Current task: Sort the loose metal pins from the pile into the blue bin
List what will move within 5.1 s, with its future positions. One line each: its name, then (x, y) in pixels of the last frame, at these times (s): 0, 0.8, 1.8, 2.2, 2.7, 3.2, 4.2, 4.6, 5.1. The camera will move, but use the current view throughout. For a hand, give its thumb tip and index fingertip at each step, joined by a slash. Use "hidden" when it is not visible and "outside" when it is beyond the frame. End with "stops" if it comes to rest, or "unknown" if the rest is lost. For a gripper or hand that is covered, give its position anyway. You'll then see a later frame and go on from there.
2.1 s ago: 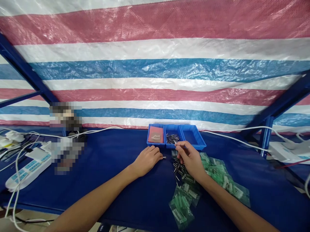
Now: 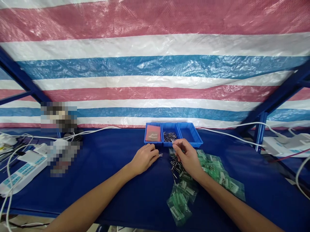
dark metal pin with silver tip: hidden (161, 156) (162, 164) (147, 169) stops
left hand: (159, 155)/(156, 158) (160, 155)/(158, 156) (161, 156)/(160, 156) (161, 156)/(159, 156) (161, 156)/(158, 156) (161, 156)/(159, 155) (161, 156)/(160, 155) stops

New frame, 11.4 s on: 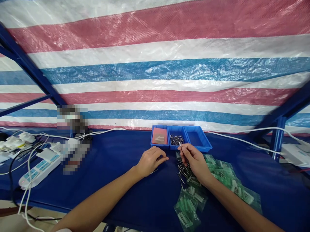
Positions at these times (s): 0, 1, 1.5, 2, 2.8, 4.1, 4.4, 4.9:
right hand: (181, 146)/(178, 149) (182, 147)/(178, 149) (181, 147)/(178, 149) (181, 147)/(178, 149) (183, 146)/(184, 147) stops

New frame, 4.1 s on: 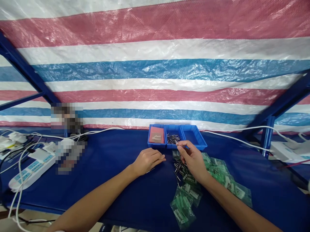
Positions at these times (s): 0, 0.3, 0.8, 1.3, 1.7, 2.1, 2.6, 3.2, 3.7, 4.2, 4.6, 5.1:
left hand: (165, 160)/(163, 160) (165, 160)/(163, 160) (165, 159)/(163, 159) (166, 160)/(163, 159) (166, 161)/(162, 159) (166, 161)/(162, 159) (165, 160)/(162, 159) (164, 158)/(161, 160) (161, 154)/(157, 158) stops

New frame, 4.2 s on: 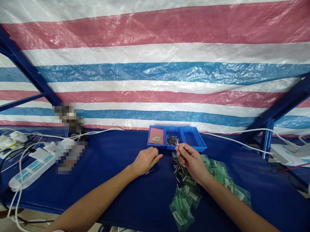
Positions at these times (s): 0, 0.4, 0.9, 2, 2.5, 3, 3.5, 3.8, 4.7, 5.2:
thin metal pin: (178, 146) (174, 149) (179, 147) (164, 162) (166, 157) stops
left hand: (161, 156)/(156, 160) (162, 156)/(156, 160) (161, 155)/(156, 158) (163, 159)/(161, 160) stops
right hand: (179, 146)/(176, 149) (175, 150)/(177, 152) (180, 144)/(179, 152) (165, 164)/(165, 166) (170, 155)/(170, 160) (170, 156)/(171, 161) (170, 157)/(173, 163) (169, 157)/(174, 164) (169, 158)/(171, 164) (168, 159)/(173, 166)

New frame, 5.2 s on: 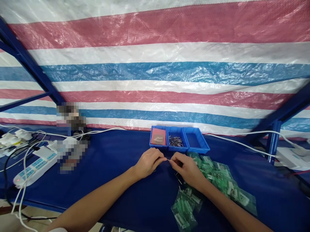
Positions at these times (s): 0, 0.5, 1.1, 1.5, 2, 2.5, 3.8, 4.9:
left hand: (165, 160)/(163, 160) (165, 160)/(163, 160) (162, 156)/(160, 159) (162, 155)/(160, 159) (162, 154)/(161, 157) (166, 158)/(157, 163) (162, 156)/(156, 155) (165, 164)/(163, 161)
right hand: (171, 160)/(175, 167) (172, 159)/(174, 166) (177, 155)/(181, 161) (179, 151)/(178, 152) (178, 152)/(174, 147) (179, 151)/(177, 153) stops

